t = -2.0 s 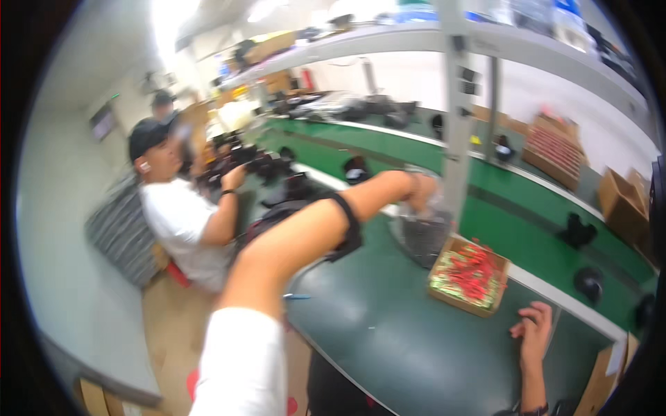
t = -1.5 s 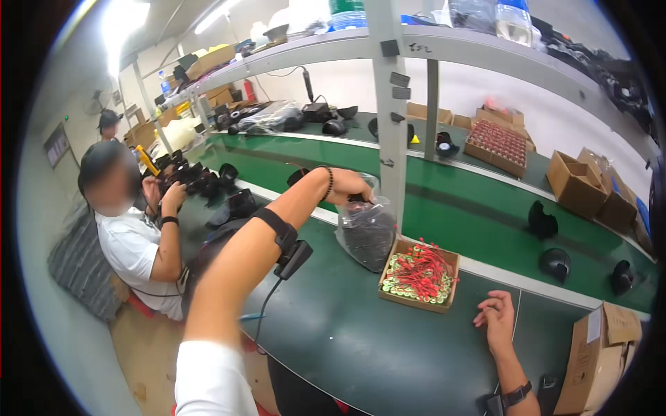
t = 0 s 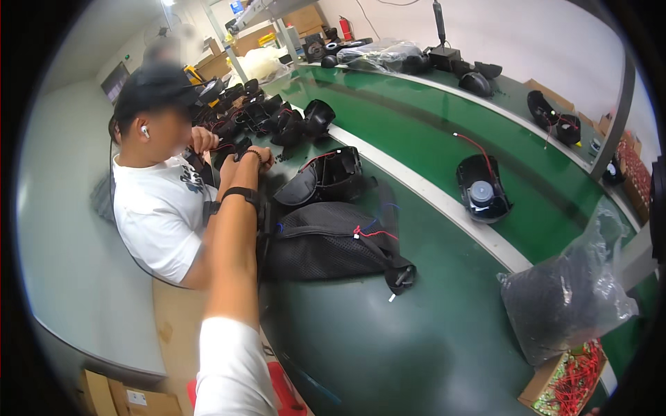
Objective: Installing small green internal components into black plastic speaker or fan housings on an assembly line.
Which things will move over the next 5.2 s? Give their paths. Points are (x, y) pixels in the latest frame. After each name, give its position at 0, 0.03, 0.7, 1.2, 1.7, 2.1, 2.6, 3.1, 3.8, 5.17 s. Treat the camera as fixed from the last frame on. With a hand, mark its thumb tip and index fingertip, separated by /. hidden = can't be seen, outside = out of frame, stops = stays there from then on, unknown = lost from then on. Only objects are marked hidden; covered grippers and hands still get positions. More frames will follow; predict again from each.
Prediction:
handful of small black screws: (274, 160) (275, 161) (255, 185) hidden hidden hidden hidden hidden hidden hidden
left hand: (272, 145)/(273, 155) (274, 145)/(275, 155) (246, 177)/(248, 167) (406, 328)/(412, 312) (503, 374)/(502, 370) (286, 166)/(284, 164) (264, 146)/(263, 143) (542, 238)/(535, 237) (504, 201)/(493, 191) (258, 164)/(261, 164)

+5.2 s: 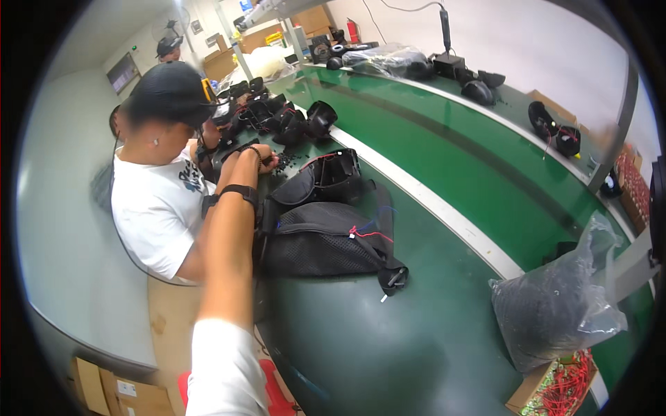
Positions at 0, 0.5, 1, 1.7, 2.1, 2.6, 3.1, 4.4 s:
black speaker housing with red wire: (563, 251) (563, 251) (563, 251) (563, 251) (579, 274) outside outside outside
left hand: (268, 154)/(271, 153) (268, 150)/(274, 144) (278, 145)/(287, 142) (587, 341)/(609, 308) (595, 282)/(601, 264) outside outside outside

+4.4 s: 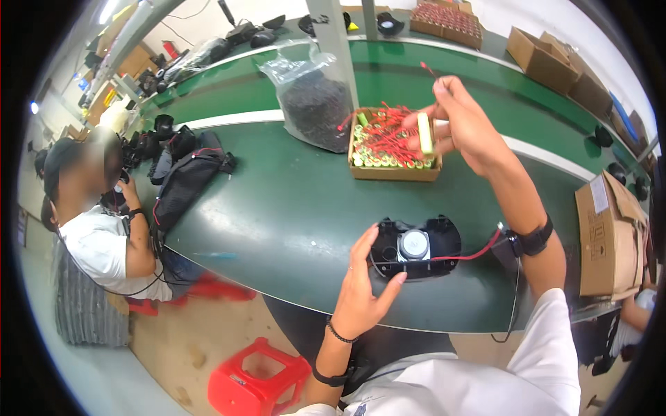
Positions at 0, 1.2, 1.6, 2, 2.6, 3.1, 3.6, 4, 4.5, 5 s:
black speaker housing with red wire: (414, 248) (413, 253) (413, 243) (406, 254) (398, 262) (501, 129) (530, 105) stops
black speaker housing with red wire: hidden hidden hidden hidden hidden hidden hidden hidden (189, 85) (203, 99)
green battery with red wire: (425, 134) (409, 278) (405, 280) (399, 274) (385, 266) (488, 117) hidden hidden hidden hidden
left hand: (399, 274)/(372, 230) (406, 289)/(385, 243) (402, 288)/(388, 253) (399, 284)/(377, 244) (390, 262)/(374, 231) (388, 317)/(365, 261) unknown
right hand: (437, 83)/(427, 96) (415, 291)/(417, 276) (408, 295)/(411, 280) (409, 301)/(406, 282) (407, 289)/(413, 227) (486, 162)/(508, 127) (479, 159)/(499, 125) (483, 156)/(481, 142) (482, 160)/(481, 144) (482, 169)/(482, 154)

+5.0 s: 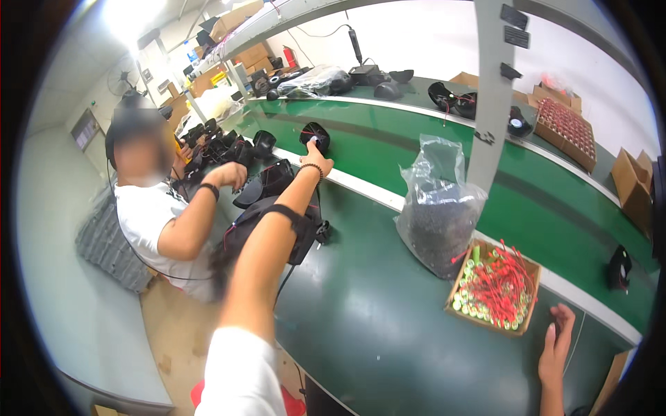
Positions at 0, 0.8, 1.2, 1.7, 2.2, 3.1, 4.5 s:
black speaker housing with red wire: (314, 137) (354, 200) outside outside outside outside outside
green battery with red wire: hidden hidden hidden hidden hidden (528, 190) (515, 333)
left hand: (334, 161)/(315, 139) (343, 245)/(326, 230) outside/(388, 402) outside/(423, 387) outside/(439, 388) outside/(444, 383) outside/(436, 367)
right hand: (554, 327)/(561, 309) (559, 322)/(562, 309) (537, 295)/(538, 285) (471, 226)/(480, 225) (493, 222)/(493, 219) (551, 190)/(547, 192) (521, 321)/(517, 320)

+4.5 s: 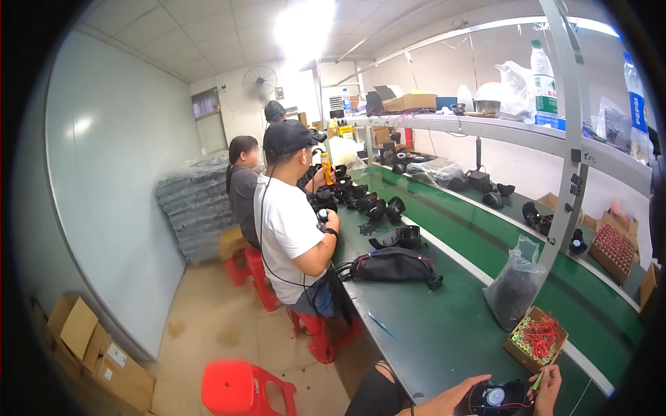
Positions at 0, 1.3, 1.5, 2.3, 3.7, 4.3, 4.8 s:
black speaker housing with red wire: (496, 398) (498, 398) (496, 397) (496, 398) (491, 391) (489, 388) (486, 386)
green battery with red wire: (538, 381) (538, 378) (534, 381) (534, 383) (492, 382) (487, 385) (479, 382)
left hand: outside/(491, 376) outside/(489, 372) outside/(489, 372) outside/(487, 373) outside/(481, 372) outside/(481, 375) (464, 413)/(479, 366)
right hand: (545, 370)/(541, 372) (547, 370)/(543, 369) (543, 371)/(540, 369) (542, 373)/(540, 370) (484, 405)/(493, 393) (475, 414)/(481, 407) outside/(476, 400)

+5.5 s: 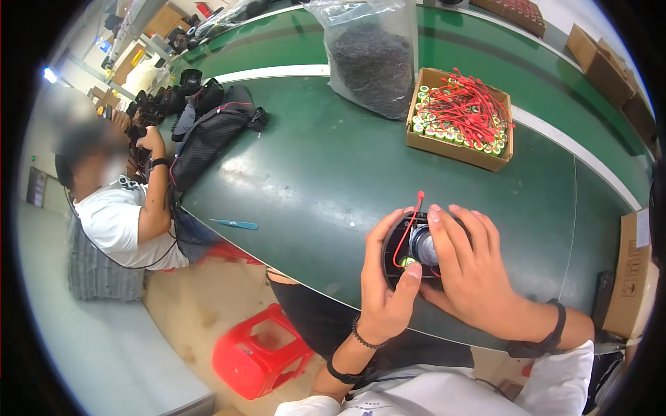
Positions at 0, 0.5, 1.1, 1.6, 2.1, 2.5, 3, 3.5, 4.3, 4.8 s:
black speaker housing with red wire: (418, 248) (423, 256) (482, 225) (520, 222) stops
green battery with red wire: (408, 262) (416, 274) (473, 221) (506, 201) stops
left hand: (420, 264)/(397, 212) (426, 266)/(404, 218) (422, 255)/(389, 205) (372, 213)/(354, 170) (321, 79)/(303, 54) (366, 175)/(352, 142) (370, 172)/(359, 144) (368, 168)/(357, 142) (174, 206)/(160, 197) (382, 101)/(366, 71)
right hand: (430, 285)/(434, 216) (435, 286)/(442, 224) (478, 262)/(501, 189) (481, 300)/(507, 260) (421, 306)/(420, 266) (433, 303)/(426, 272) (437, 297)/(428, 274) (437, 291)/(429, 273) (428, 303)/(424, 290) (434, 301)/(433, 289)

